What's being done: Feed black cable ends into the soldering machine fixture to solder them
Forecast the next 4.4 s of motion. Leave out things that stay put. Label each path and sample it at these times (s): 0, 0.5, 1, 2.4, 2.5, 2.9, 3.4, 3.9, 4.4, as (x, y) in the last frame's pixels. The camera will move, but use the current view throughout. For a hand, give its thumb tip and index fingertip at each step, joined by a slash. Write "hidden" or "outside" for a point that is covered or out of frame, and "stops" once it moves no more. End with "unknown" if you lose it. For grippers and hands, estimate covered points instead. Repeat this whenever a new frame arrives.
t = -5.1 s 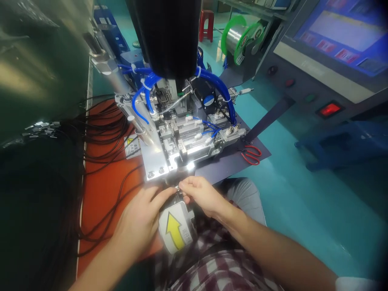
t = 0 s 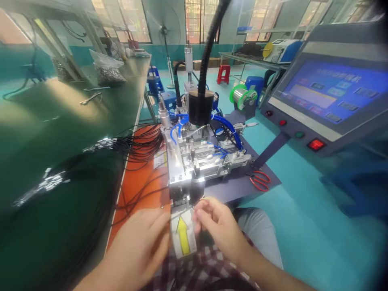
black cable with stripped wire ends: (181, 213) (192, 205) (186, 203) (188, 211) (188, 212) (186, 209) stops
left hand: (165, 230)/(174, 222) (192, 205)/(192, 209) (184, 206)/(185, 204) (189, 213)/(185, 217) (189, 214)/(186, 218) (187, 210)/(183, 219) (187, 207)/(180, 215) stops
right hand: (194, 211)/(196, 216) (194, 210)/(197, 211) (184, 206)/(190, 213) (190, 206)/(192, 210) (190, 205)/(191, 211) (189, 202)/(189, 206) (189, 208)/(185, 211) (188, 209)/(188, 212) (186, 209)/(189, 211)

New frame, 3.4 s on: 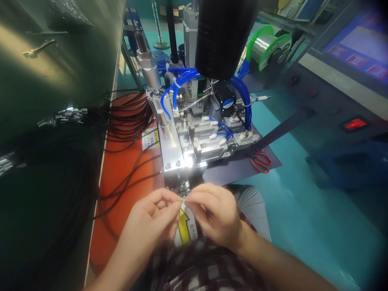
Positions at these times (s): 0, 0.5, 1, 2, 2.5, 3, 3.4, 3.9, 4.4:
black cable with stripped wire ends: (183, 200) (183, 201) (184, 201) (184, 208) (195, 217) (199, 222) (201, 229) (194, 216) (187, 212)
left hand: (187, 200)/(178, 207) (185, 200)/(178, 202) (186, 201)/(179, 204) (186, 204)/(181, 208) (193, 219)/(190, 218) (198, 224)/(192, 218) (198, 233)/(194, 227) (196, 220)/(190, 216) (189, 210)/(181, 221)
right hand: (190, 202)/(184, 205) (188, 203)/(189, 207) (186, 202)/(189, 204) (184, 215)/(190, 221) (199, 212)/(204, 218) (200, 222)/(207, 228) (208, 231)/(209, 234) (199, 211)/(203, 220) (185, 203)/(187, 207)

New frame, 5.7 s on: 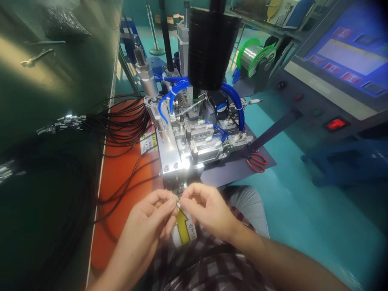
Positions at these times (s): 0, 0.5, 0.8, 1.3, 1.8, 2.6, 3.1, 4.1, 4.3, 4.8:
black cable with stripped wire ends: (178, 202) (179, 205) (179, 206) (182, 206) (181, 203) (180, 206) (183, 200) (187, 187) stops
left hand: (182, 196)/(174, 208) (182, 198)/(175, 213) (183, 200)/(176, 212) (183, 204)/(178, 215) (183, 201)/(176, 214) (183, 201)/(177, 213) (184, 199)/(181, 207) (175, 196)/(184, 188) stops
right hand: (180, 204)/(183, 207) (182, 203)/(183, 207) (181, 206)/(184, 207) (185, 208)/(188, 212) (185, 200)/(190, 208) (184, 203)/(186, 209) (184, 199)/(188, 203) (189, 184)/(192, 188) stops

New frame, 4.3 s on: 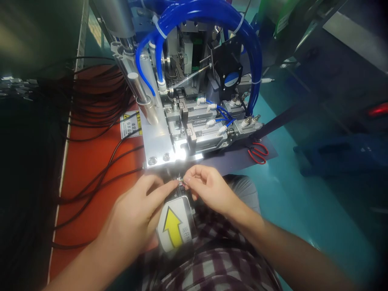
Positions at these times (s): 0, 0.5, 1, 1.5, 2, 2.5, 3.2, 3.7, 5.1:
black cable with stripped wire ends: (180, 182) (181, 182) (180, 182) (181, 182) (180, 183) (180, 182) (181, 181) (181, 181) (182, 214)
left hand: (164, 195)/(177, 184) (163, 195)/(178, 184) (159, 198)/(176, 183) (157, 200)/(176, 183) (159, 199)/(175, 183) (162, 195)/(176, 183) (157, 199)/(175, 184) (159, 197)/(176, 183) (180, 220)/(180, 224)
right hand: (183, 180)/(187, 185) (184, 179)/(187, 184) (184, 179)/(187, 185) (185, 178)/(188, 185) (185, 178)/(187, 184) (184, 173)/(183, 179) (184, 177)/(184, 179) (183, 178)/(186, 183) (180, 211)/(189, 215)

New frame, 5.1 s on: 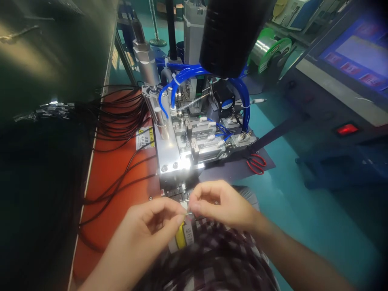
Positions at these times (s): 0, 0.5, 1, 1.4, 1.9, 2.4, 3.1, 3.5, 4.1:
black cable with stripped wire ends: (187, 213) (190, 219) (187, 217) (182, 205) (182, 203) (182, 203) (184, 199) (187, 196) (185, 188)
left hand: (186, 217)/(186, 222) (190, 222)/(189, 229) (189, 220)/(185, 226) (184, 206)/(174, 217) (187, 206)/(178, 214) (187, 205)/(179, 209) (184, 196)/(176, 207) (185, 201)/(180, 194) (172, 198)/(182, 191)
right hand: (186, 209)/(193, 213) (188, 211)/(195, 217) (187, 211)/(194, 218) (185, 203)/(187, 208) (183, 205)/(187, 209) (183, 204)/(185, 205) (185, 198)/(191, 207) (190, 192)/(195, 197) (188, 185)/(191, 190)

